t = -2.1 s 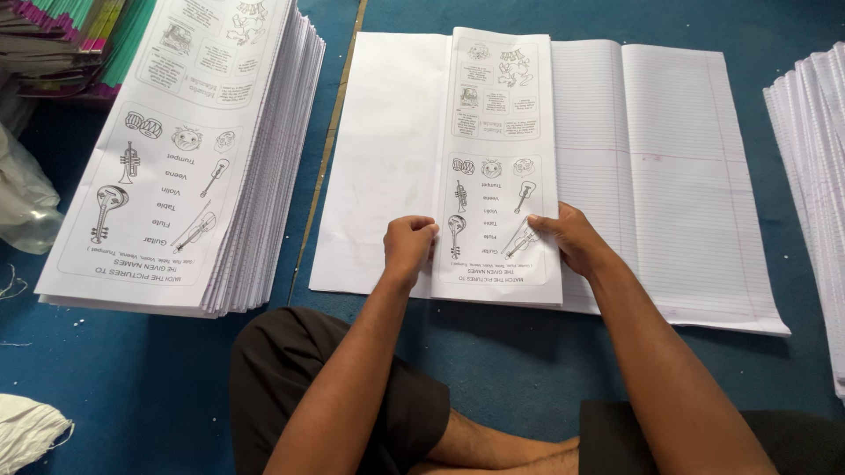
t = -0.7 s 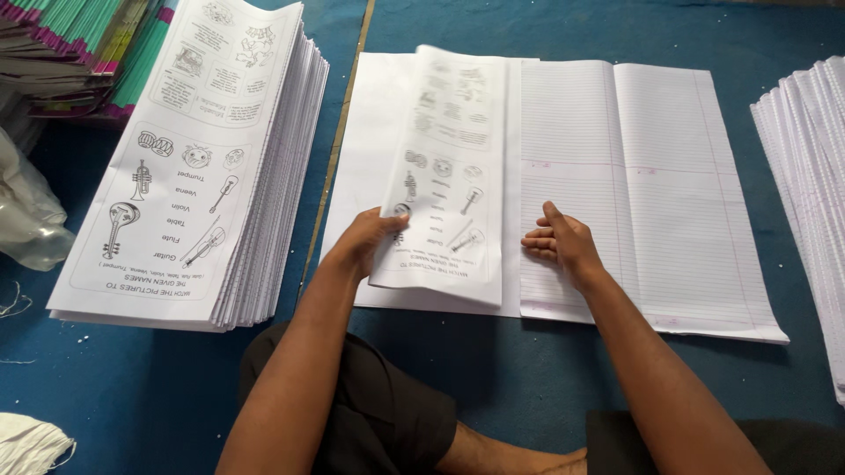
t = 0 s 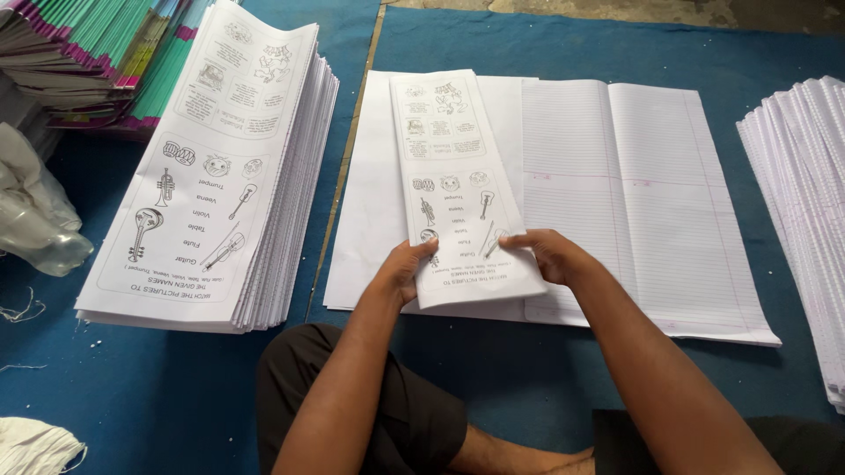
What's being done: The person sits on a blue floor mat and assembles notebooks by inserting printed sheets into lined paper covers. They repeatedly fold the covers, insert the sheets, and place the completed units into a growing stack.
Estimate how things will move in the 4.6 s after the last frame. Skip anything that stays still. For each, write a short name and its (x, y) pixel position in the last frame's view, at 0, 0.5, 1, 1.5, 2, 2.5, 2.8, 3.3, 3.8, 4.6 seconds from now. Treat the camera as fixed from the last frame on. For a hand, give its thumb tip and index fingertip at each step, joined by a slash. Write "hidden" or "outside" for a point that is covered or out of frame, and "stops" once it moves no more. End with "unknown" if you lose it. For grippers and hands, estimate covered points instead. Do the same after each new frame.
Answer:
folded booklet with printed instrument pictures: (457, 191) (461, 192) (475, 147) (501, 107) (516, 91) (514, 115) (513, 112) (507, 113) (431, 91) (200, 140)
left hand: (435, 243)/(438, 241) (442, 256)/(444, 254) (428, 206)/(434, 204) (442, 123)/(449, 118) (448, 133)/(457, 131) (450, 180)/(457, 183) (448, 178)/(460, 180) (443, 209)/(451, 211) (376, 159)/(380, 167) (153, 190)/(157, 192)
right hand: (501, 241)/(509, 245) (504, 253)/(504, 237) (523, 243)/(517, 222) (540, 225)/(541, 199) (562, 127)/(581, 97) (547, 171)/(548, 153) (551, 169)/(550, 154) (538, 205)/(528, 191) (482, 184)/(476, 174) (257, 201)/(263, 190)

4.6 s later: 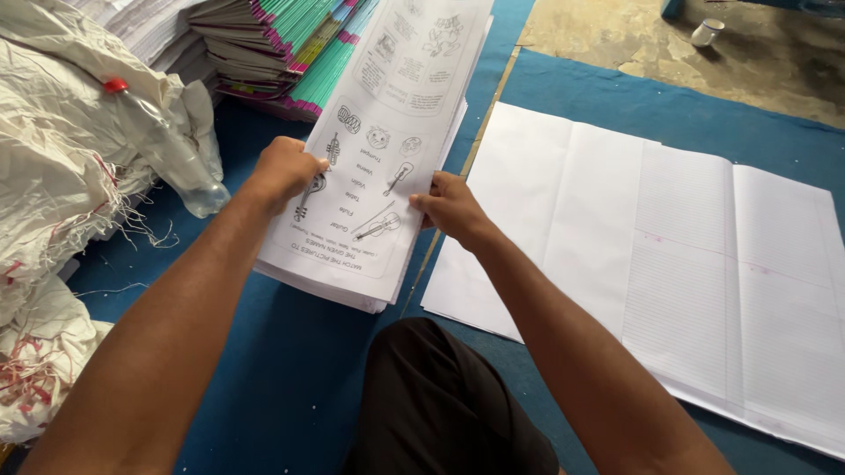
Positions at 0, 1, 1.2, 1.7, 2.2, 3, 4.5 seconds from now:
folded booklet with printed instrument pictures: (389, 132) (374, 144) (374, 147) (377, 144) stops
left hand: (327, 164)/(326, 166) (323, 170)/(307, 168) (326, 175)/(310, 172) (330, 178)/(303, 165) (409, 142)/(388, 101) (609, 311)/(597, 304) (629, 335)/(624, 313)
right hand: (410, 195)/(412, 186) (389, 203)/(424, 178) (388, 204)/(434, 186) (388, 203)/(436, 187) (451, 198)/(451, 214) (646, 322)/(655, 330) (641, 348)/(648, 352)

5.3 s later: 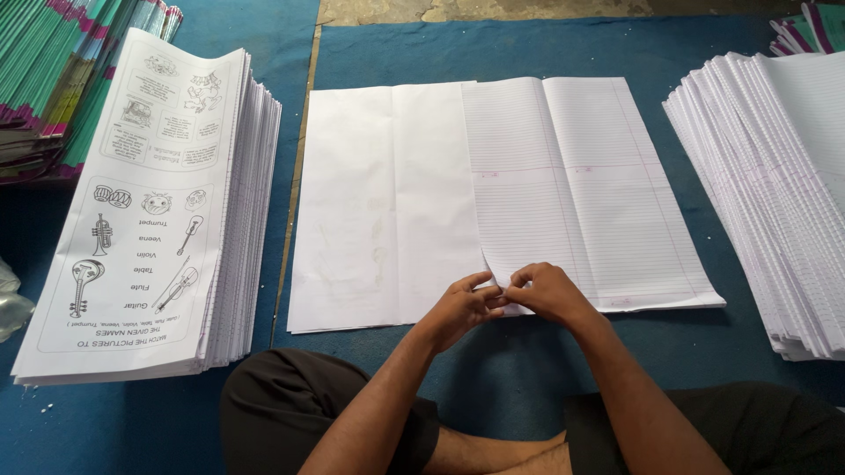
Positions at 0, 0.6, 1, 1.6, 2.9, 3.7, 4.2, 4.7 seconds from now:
folded bundle of lined paper: (816, 132) (816, 132) (816, 132) (816, 132) (816, 132) (816, 132) (816, 132) outside
left hand: (484, 307)/(485, 275) (483, 301)/(492, 269) (500, 293)/(500, 280) (541, 306)/(518, 282) (508, 266)/(489, 288) (496, 273)/(488, 287) stops
right hand: (509, 293)/(515, 294) (512, 292)/(520, 293) (509, 291)/(531, 293) (513, 282)/(538, 288) (522, 256)/(519, 278) (739, 194)/(750, 202) (820, 207)/(832, 225) (832, 209)/(836, 230)

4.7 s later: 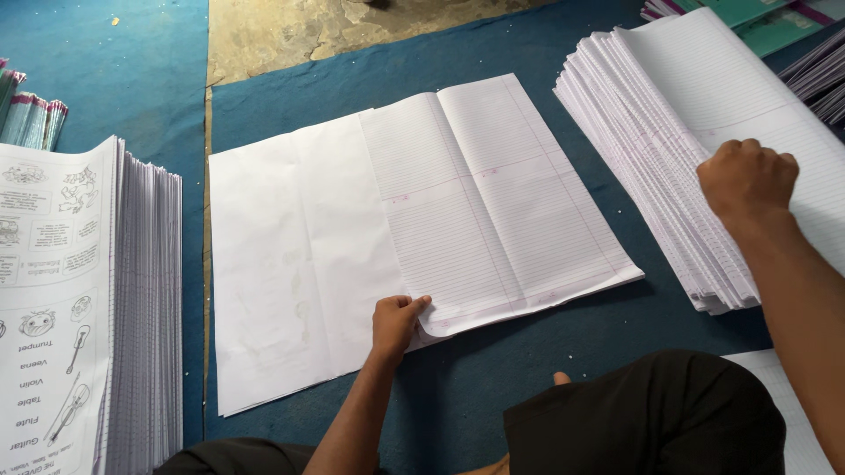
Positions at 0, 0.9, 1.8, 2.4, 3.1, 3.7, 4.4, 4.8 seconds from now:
folded bundle of lined paper: (753, 129) (723, 151) (563, 133) (527, 165) (536, 168) (532, 172) stops
right hand: (725, 164)/(734, 184) (677, 207)/(714, 163) (597, 129)/(604, 86) (569, 178)/(582, 158) (587, 191)/(601, 163) (581, 194)/(594, 164) stops

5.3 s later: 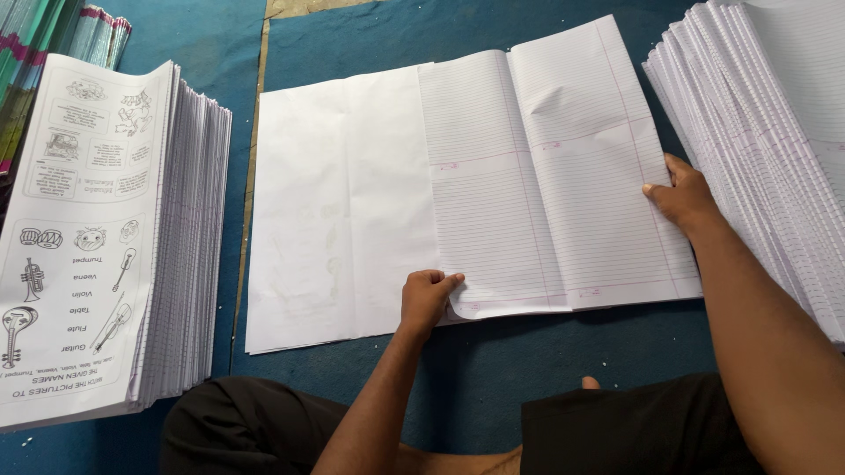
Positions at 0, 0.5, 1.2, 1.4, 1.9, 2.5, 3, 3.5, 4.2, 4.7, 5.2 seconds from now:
large lined paper sheets: (524, 174) (523, 172) (543, 169) (570, 168) (593, 164) (590, 160) (580, 163) (576, 165) (579, 165) (568, 167) (527, 167)
folded bundle of lined paper: (594, 158) (590, 157) (616, 139) (616, 139) hidden hidden hidden hidden hidden hidden hidden
left hand: (460, 276)/(456, 290) (458, 272)/(457, 286) (593, 233)/(588, 236) (597, 232)/(593, 247) (558, 267)/(561, 267) (552, 256)/(552, 258) (558, 259)/(553, 265) (548, 259)/(544, 268) (558, 269)/(555, 268) (528, 256)/(531, 266) (458, 249)/(467, 257)
right hand: (645, 188)/(663, 156) (643, 189)/(668, 157) (557, 196)/(585, 206) (609, 197)/(623, 193) (655, 223)/(675, 212) (637, 225)/(660, 209) (634, 226)/(655, 223) (629, 255)/(646, 255) (615, 224)/(643, 228) (603, 216)/(619, 211) (564, 213)/(566, 202)

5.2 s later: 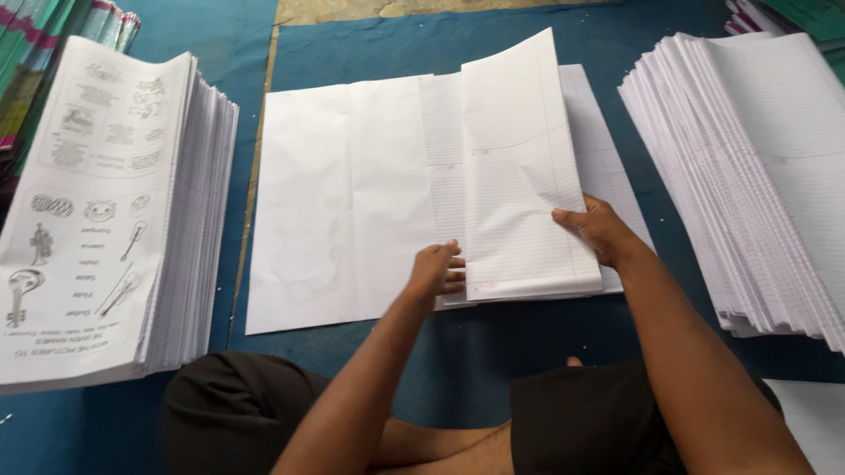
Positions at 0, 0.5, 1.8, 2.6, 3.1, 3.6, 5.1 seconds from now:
large lined paper sheets: (522, 169) (444, 188) (422, 195) (421, 194) (420, 195) (416, 190) (422, 182)
white sheet with printed pictures on one side: (353, 195) (353, 195) (350, 201) (345, 199) (345, 200) (340, 201) (371, 173)
left hand: (455, 240)/(461, 251) (317, 260)/(316, 265) (264, 267)/(264, 272) (277, 270)/(261, 249) (273, 267)/(267, 276) (264, 240)/(263, 254) (371, 223)/(373, 239)
right hand: (553, 211)/(554, 204) (476, 233)/(478, 226) (455, 245)/(461, 240) (454, 246)/(461, 239) (453, 247)/(461, 239) (452, 240)/(457, 234) (427, 229)/(431, 223)

